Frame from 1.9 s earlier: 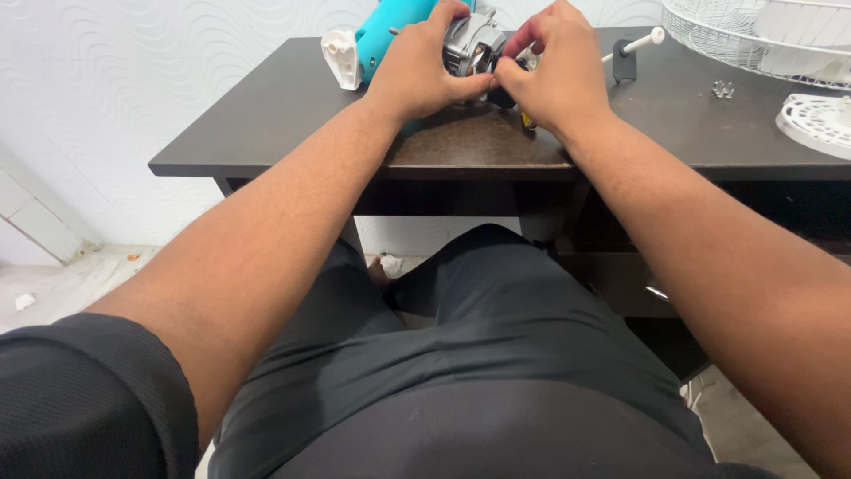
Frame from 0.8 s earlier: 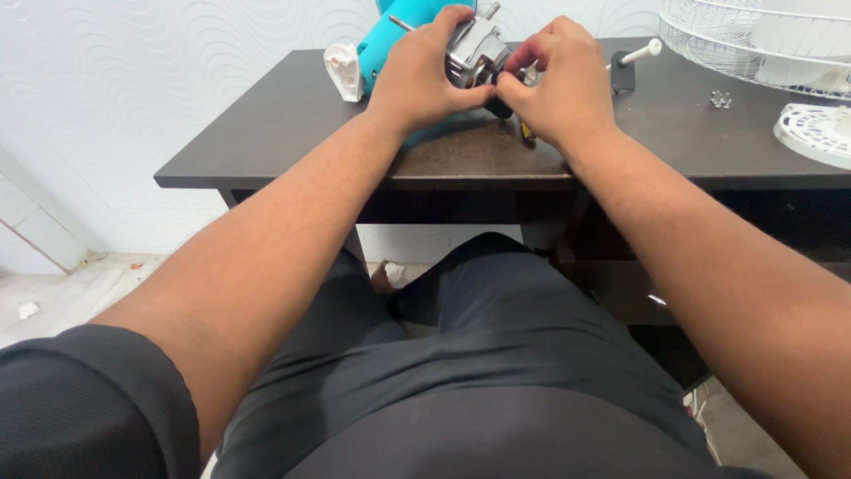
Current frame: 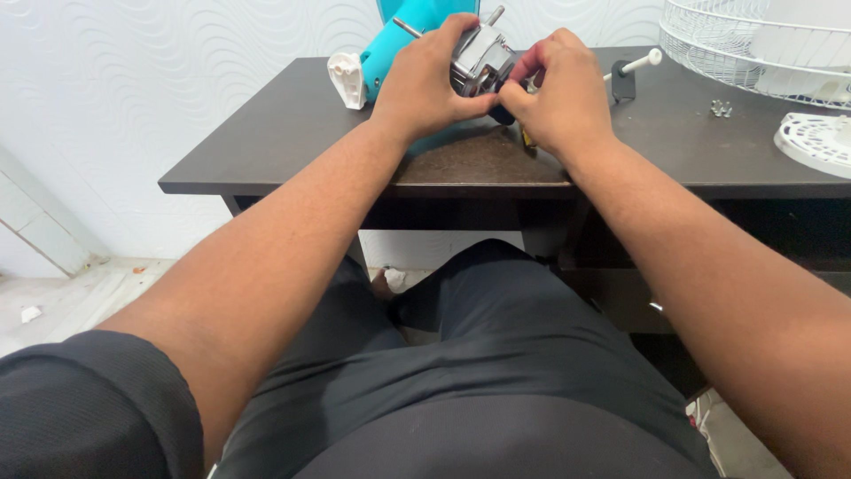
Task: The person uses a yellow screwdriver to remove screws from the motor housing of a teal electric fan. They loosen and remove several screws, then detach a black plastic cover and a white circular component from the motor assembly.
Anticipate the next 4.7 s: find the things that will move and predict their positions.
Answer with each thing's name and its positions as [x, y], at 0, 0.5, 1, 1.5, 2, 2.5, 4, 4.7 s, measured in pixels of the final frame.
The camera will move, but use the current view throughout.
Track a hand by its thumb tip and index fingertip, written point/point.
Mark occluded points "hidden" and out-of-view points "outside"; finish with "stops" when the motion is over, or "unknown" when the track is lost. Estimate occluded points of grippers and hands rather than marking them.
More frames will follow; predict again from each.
right hand: [508, 90]/[524, 87] [509, 90]/[519, 86] [508, 83]/[521, 81] [510, 87]/[521, 86] [511, 82]/[525, 81] [510, 85]/[522, 84] [515, 79]/[523, 77] [526, 68]/[536, 68]

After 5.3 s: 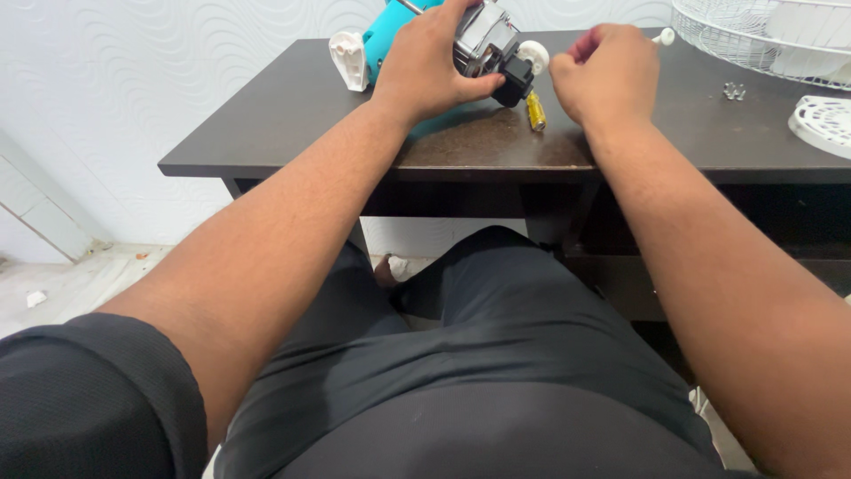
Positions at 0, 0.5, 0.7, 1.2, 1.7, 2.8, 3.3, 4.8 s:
left hand: [497, 80]/[477, 1] [496, 80]/[475, 4] [495, 80]/[472, 10] [494, 81]/[471, 16] [495, 83]/[474, 10] [490, 80]/[468, 23] [493, 82]/[469, 19] [496, 81]/[472, 6]
right hand: [565, 61]/[574, 65] [556, 96]/[572, 96] [561, 98]/[578, 97] [610, 106]/[624, 105] [671, 109]/[686, 108] [605, 137]/[638, 119] [599, 125]/[655, 113] [641, 112]/[695, 110]

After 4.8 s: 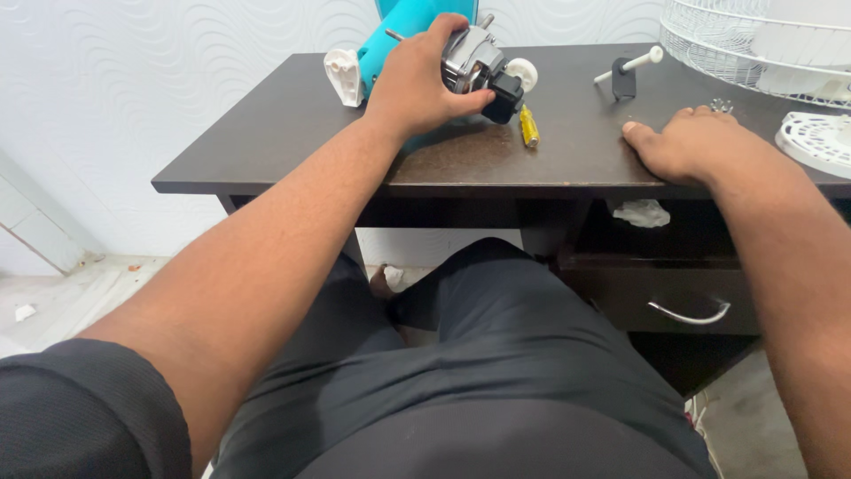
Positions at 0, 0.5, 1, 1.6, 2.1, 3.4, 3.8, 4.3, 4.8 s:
metal fan motor with black gearbox: [476, 67] [479, 68] [478, 65] [473, 71] [472, 75] [509, 36] [521, 34] [457, 55] [457, 55]
yellow screwdriver: [528, 124] [528, 124] [528, 124] [528, 124] [543, 118] [610, 61] [620, 60] [653, 75] [603, 80]
left hand: [487, 98]/[463, 25] [487, 101]/[464, 30] [489, 99]/[462, 27] [480, 100]/[460, 28] [475, 100]/[460, 32] [503, 46]/[484, 10] [499, 33]/outside [496, 237]/[486, 231] [353, 243]/[356, 257]
right hand: [631, 126]/[684, 123] [629, 129]/[688, 116] [630, 129]/[687, 131] [547, 139]/[577, 130] [509, 121]/[531, 122] [600, 79]/[598, 64] [600, 85]/[607, 70] [631, 95]/[639, 78] [585, 94]/[584, 83]

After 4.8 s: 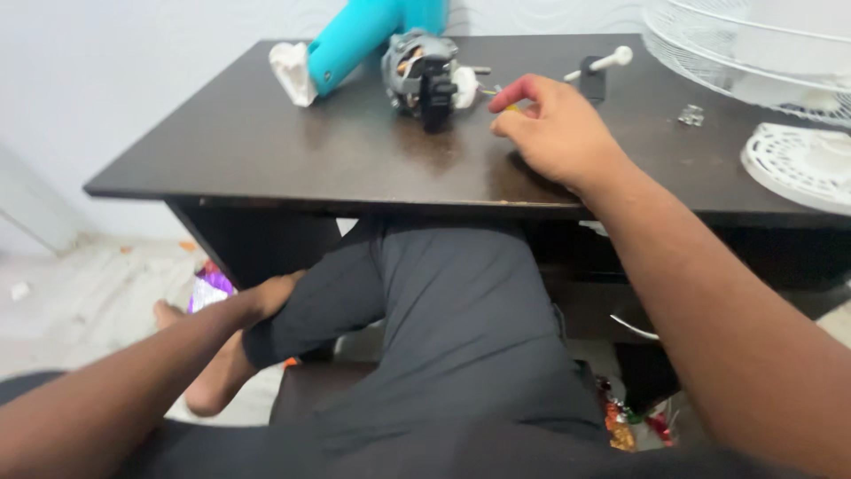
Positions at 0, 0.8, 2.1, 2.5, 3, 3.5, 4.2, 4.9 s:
metal fan motor with black gearbox: [423, 77] [423, 77] [423, 77] [423, 77] [423, 77] [423, 77] [299, 97] [315, 109]
yellow screwdriver: [511, 110] [465, 112] [426, 149] [427, 150] [402, 137] [406, 104] [362, 91] [376, 103]
left hand: [298, 274]/[307, 286] [277, 341]/[272, 342] [15, 442]/outside [26, 426]/[6, 448] [59, 401]/[40, 430] [71, 247]/[90, 254] [362, 134]/[322, 46] [361, 142]/[312, 59]
right hand: [496, 125]/[497, 109] [458, 127]/[452, 102] [433, 163]/[446, 120] [436, 163]/[446, 120] [415, 142]/[429, 127] [428, 119]/[442, 100] [359, 64]/[376, 86] [372, 78]/[385, 93]

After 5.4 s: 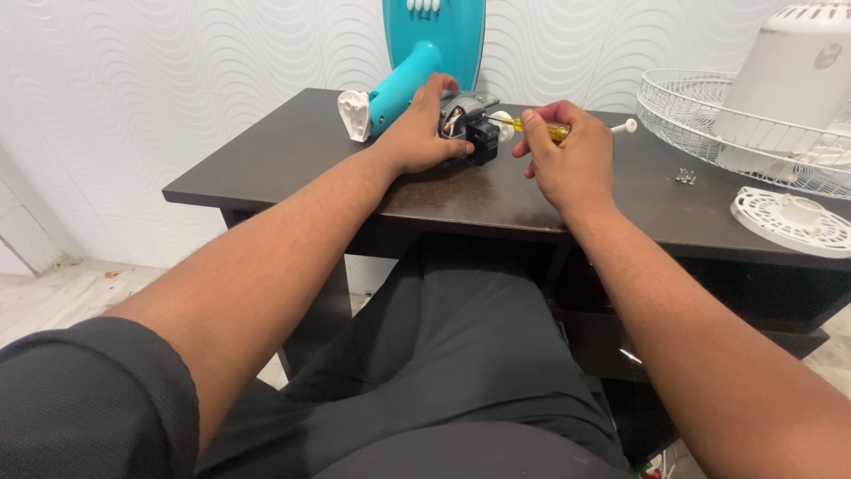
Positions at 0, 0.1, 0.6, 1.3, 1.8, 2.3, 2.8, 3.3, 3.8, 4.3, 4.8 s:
yellow screwdriver: [535, 128] [536, 128] [534, 134] [530, 134] [533, 135] [535, 139] [534, 134] [533, 138] [533, 137] [531, 137] [563, 118]
left hand: [471, 152]/[454, 85] [468, 155]/[457, 70] [466, 156]/[470, 87] stops
right hand: [526, 112]/[524, 126] [525, 111]/[525, 124] [519, 127]/[525, 128] [507, 132]/[513, 124] [509, 133]/[509, 123] [509, 128]/[519, 116] [521, 118]/[522, 138] [518, 128]/[525, 140] [523, 121]/[524, 135] [519, 125]/[520, 117] [551, 117]/[554, 108]

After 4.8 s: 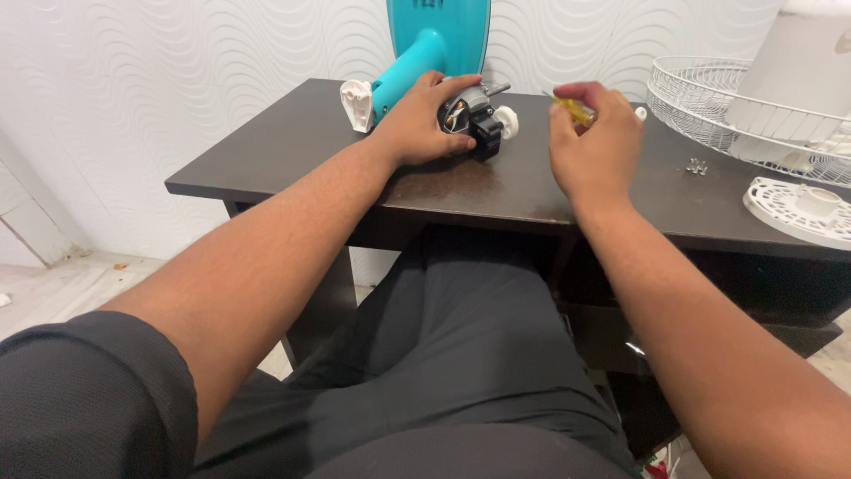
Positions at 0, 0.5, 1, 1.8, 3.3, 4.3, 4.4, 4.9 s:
yellow screwdriver: [570, 108] [527, 168] stops
right hand: [558, 107]/[562, 98] [513, 111]/[528, 110] [496, 108]/[506, 106] [497, 110]/[506, 107] [508, 113]/[509, 110] [523, 103]/[509, 107] [525, 103]/[510, 105] [506, 110]/[512, 110]

